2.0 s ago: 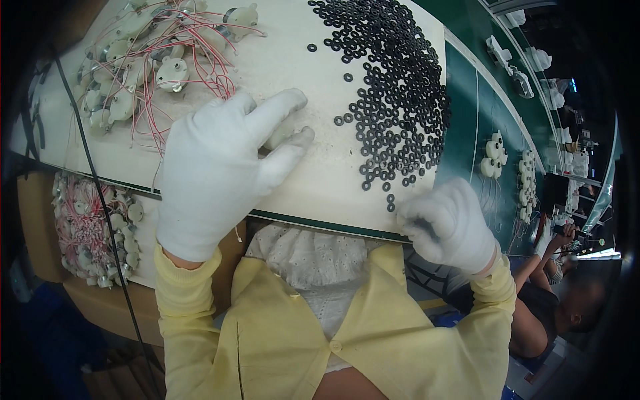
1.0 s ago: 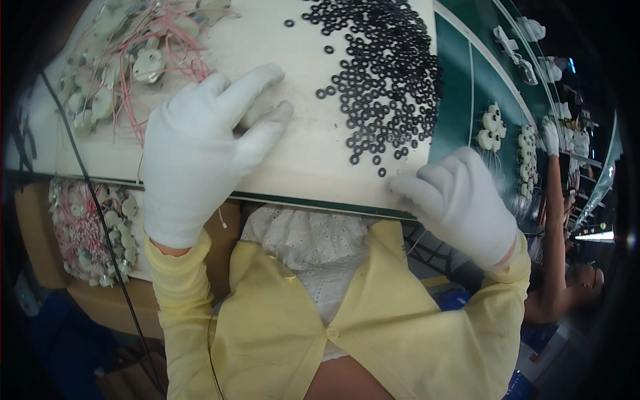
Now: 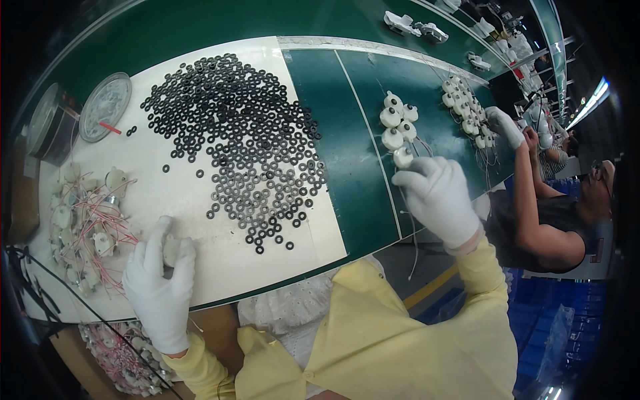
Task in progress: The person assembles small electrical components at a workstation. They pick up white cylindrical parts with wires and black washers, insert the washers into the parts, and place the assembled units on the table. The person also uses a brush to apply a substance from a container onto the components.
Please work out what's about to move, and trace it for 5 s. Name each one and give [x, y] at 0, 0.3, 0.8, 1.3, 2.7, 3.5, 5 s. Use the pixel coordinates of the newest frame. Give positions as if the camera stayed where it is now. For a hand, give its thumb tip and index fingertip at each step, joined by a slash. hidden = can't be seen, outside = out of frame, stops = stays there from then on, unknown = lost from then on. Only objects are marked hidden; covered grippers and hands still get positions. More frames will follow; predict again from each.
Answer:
white geared motor with wires: [171, 250] [157, 259] [213, 323] [369, 289] [303, 231] [367, 212] [376, 166]
left hand: [183, 244]/[165, 219] [170, 254]/[149, 229] [224, 315]/[190, 270] [124, 175]/[120, 176] [208, 252]/[188, 234] [197, 259]/[190, 240] [195, 267]/[191, 253]
right hand: [414, 185]/[401, 178] [441, 194]/[430, 177] [223, 328]/[208, 312] [378, 298]/[337, 285] [335, 233]/[300, 232] [366, 216]/[355, 202] [378, 173]/[386, 163]

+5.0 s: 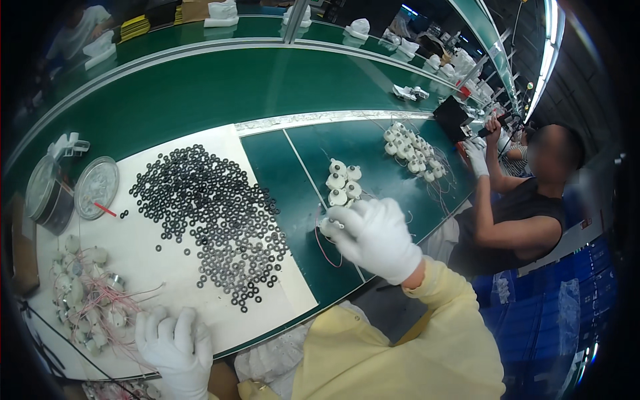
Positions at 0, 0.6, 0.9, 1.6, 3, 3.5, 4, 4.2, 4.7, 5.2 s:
white geared motor with wires: [329, 226] [338, 212] stops
white geared motor with wires: hidden hidden [177, 344] [327, 365] [284, 273] [306, 270] [308, 294] [328, 271] [360, 248] [358, 251]
white geared motor with wires: hidden hidden hidden hidden [192, 319] [190, 320] [186, 320] [184, 322] [180, 323] [179, 324]
left hand: [192, 329]/[188, 317] [175, 331]/[165, 312] [169, 340]/[154, 313] [130, 296]/[118, 288] [196, 308]/[178, 304] [194, 307]/[175, 300] [190, 311]/[172, 297] [187, 311]/[172, 296] [187, 312]/[172, 299] [188, 317]/[167, 297]
right hand: [332, 231]/[337, 222] [340, 224]/[345, 199] [211, 356]/[179, 346] [354, 345]/[298, 326] [313, 266]/[287, 263] [339, 260]/[310, 263] [331, 292]/[313, 283] [344, 269]/[336, 260] [370, 239]/[361, 232] [353, 261]/[354, 237]

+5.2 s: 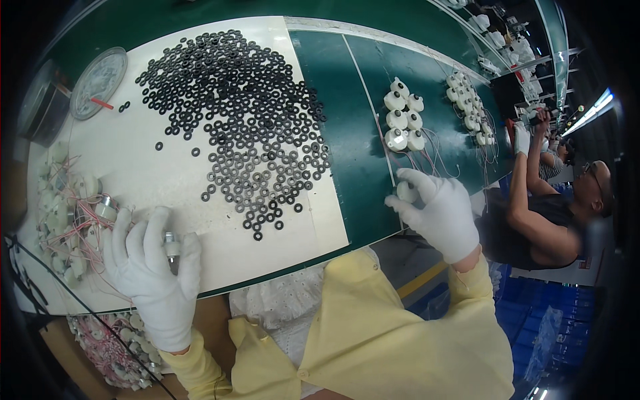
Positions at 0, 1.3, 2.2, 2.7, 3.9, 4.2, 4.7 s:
white geared motor with wires: [407, 192] [410, 159] stops
white geared motor with wires: [171, 247] [233, 310] [399, 209] [338, 193] [322, 207] [343, 197] [342, 201]
left hand: [183, 238]/[161, 211] [248, 306]/[181, 260] [107, 184]/[94, 185] [121, 201]/[104, 198] [169, 223]/[157, 223] stops
right hand: [392, 201]/[401, 174] [223, 321]/[208, 322] [382, 226]/[361, 167] [345, 214]/[334, 183] [318, 213]/[312, 189] [338, 198]/[330, 187] [344, 217]/[323, 194]

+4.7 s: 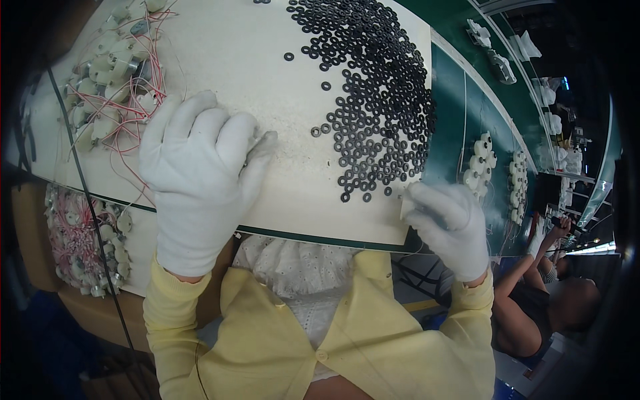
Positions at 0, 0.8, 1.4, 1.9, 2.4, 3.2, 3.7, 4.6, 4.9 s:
white geared motor with wires: [410, 205] [411, 213] [435, 215] [432, 221] [466, 208] [465, 213] stops
left hand: [249, 135]/[244, 127] [251, 136]/[244, 128] [247, 133]/[245, 123] [249, 133]/[247, 117] [247, 131]/[260, 91] [307, 133]/[303, 103] [312, 122]/[299, 95] [307, 128]/[298, 100] [307, 132]/[299, 106]
right hand: [409, 220]/[411, 191] [428, 224]/[417, 210] [443, 208]/[440, 192] [421, 220]/[432, 200] [464, 211]/[467, 191] [381, 313]/[368, 283] [313, 322]/[278, 302] [311, 323]/[275, 306] [373, 291]/[315, 249]

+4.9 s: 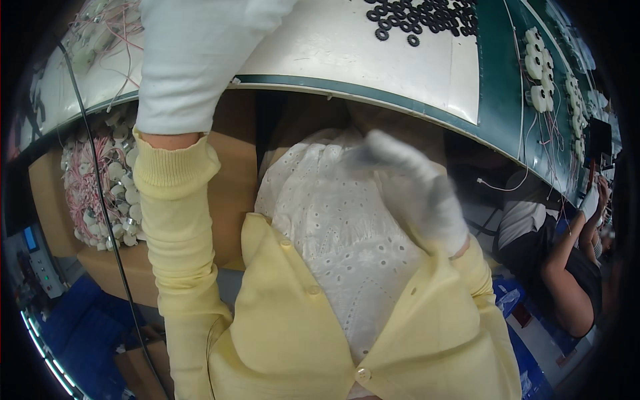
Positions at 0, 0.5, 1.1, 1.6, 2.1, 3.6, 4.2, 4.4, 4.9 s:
white geared motor with wires: hidden hidden hidden hidden hidden [502, 118] [499, 100] [504, 101] [507, 107]
left hand: outside outside outside outside outside [200, 0]/outside [179, 1]/outside outside outside
right hand: [447, 191]/[355, 139] [544, 168]/[449, 91] [507, 66]/[503, 17] [470, 120]/[453, 58] [445, 68]/[442, 25] [505, 104]/[496, 75] [508, 116]/[504, 80] [510, 113]/[507, 80] [512, 118]/[507, 85]

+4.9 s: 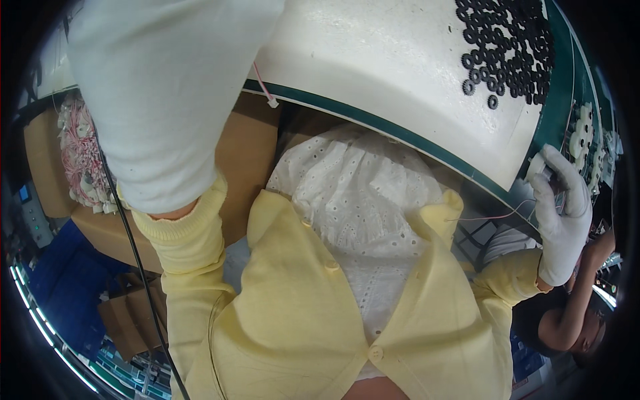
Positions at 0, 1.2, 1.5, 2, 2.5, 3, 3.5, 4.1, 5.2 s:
white geared motor with wires: [538, 168] [531, 149] [515, 143] [502, 130] [506, 145] [502, 145] [526, 144] [544, 204] [590, 198]
right hand: [538, 179]/[547, 148] [525, 168]/[544, 132] [502, 165]/[523, 114] [492, 150]/[513, 101] [501, 158]/[513, 133] [495, 163]/[509, 138] [521, 163]/[559, 140] [522, 203]/[554, 190] [528, 216]/[562, 196]

